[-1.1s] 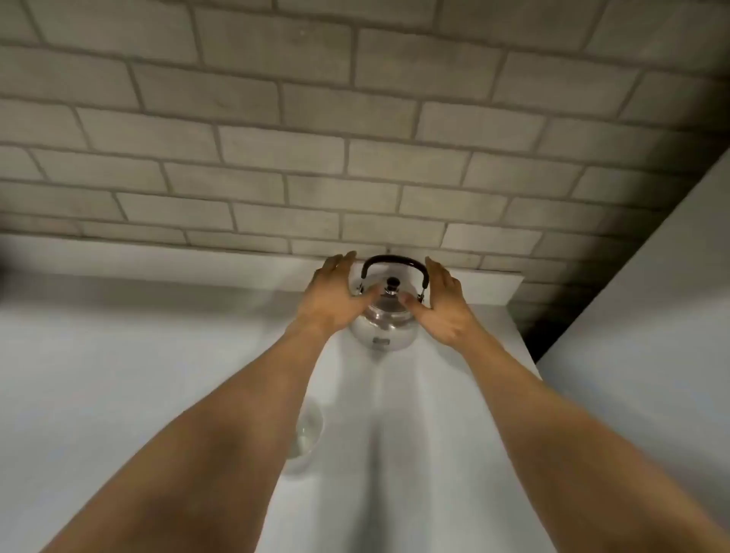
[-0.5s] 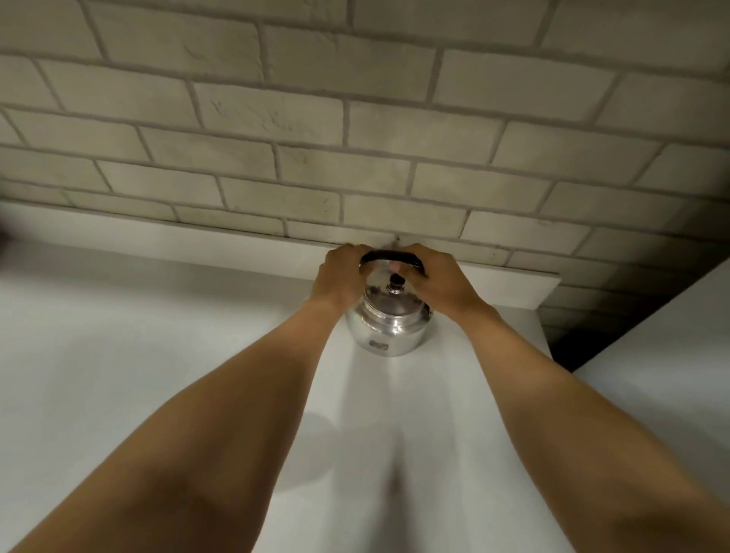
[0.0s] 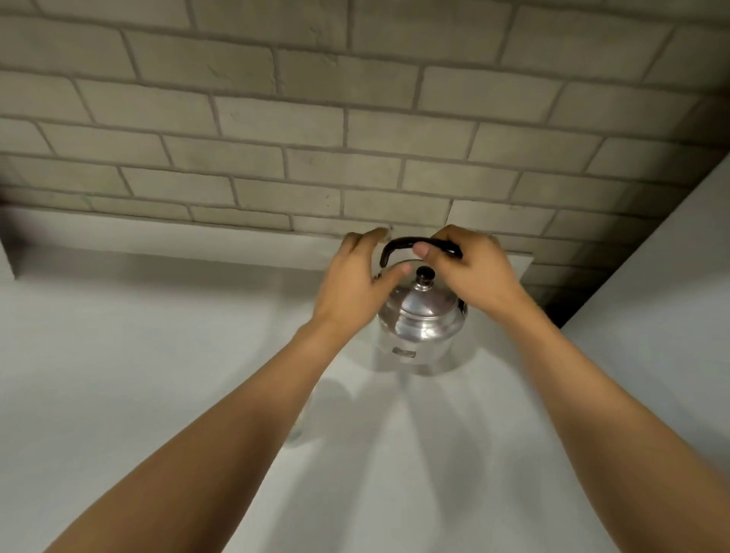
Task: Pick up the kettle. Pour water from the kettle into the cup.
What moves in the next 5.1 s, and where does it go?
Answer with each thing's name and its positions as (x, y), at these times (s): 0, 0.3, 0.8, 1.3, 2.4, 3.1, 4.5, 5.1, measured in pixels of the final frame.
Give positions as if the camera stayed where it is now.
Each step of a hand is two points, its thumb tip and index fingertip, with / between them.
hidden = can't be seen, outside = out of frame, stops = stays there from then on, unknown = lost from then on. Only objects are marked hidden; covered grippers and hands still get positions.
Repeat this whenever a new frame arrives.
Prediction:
silver kettle with black handle: (421, 312) (431, 357) (422, 415) (420, 430) (397, 421) (400, 408) (417, 403) (415, 396)
left hand: (408, 262)/(384, 232) (429, 379)/(379, 315) (405, 417)/(366, 356) (398, 422)/(365, 366) (364, 409)/(347, 370) (361, 400)/(350, 364) (374, 397)/(375, 366) (375, 389)/(377, 360)
right hand: (418, 242)/(426, 252) (440, 277)/(451, 293) (423, 338)/(435, 349) (404, 350)/(420, 357) (296, 347)/(309, 333) (275, 348)/(293, 333) (280, 343)/(309, 327) (275, 337)/(302, 320)

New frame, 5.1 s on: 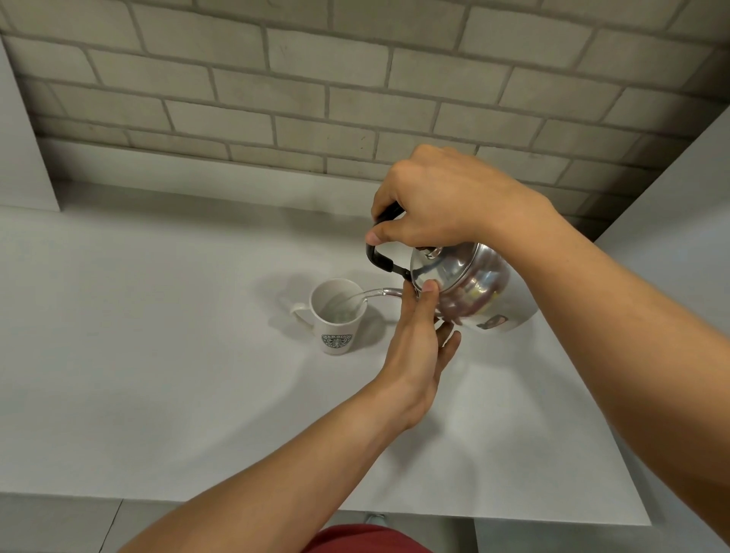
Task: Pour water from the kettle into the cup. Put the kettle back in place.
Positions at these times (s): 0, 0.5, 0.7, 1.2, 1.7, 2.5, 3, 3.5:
silver kettle with black handle: (472, 282) (470, 279) (466, 279) (465, 297) (483, 307) (457, 235) (424, 227) (420, 227)
left hand: (435, 281)/(429, 266) (433, 280)/(432, 267) (430, 279)/(427, 264) (433, 291)/(404, 267) (444, 271)/(434, 237) (418, 197)/(421, 203) (397, 195)/(396, 202) (396, 199)/(395, 203)
right hand: (361, 230)/(377, 222) (359, 231)/(375, 223) (358, 231)/(374, 223) (403, 224)/(407, 220) (501, 233)/(500, 222) (499, 215)/(490, 207) (456, 206)/(448, 208) (451, 211)/(444, 212)

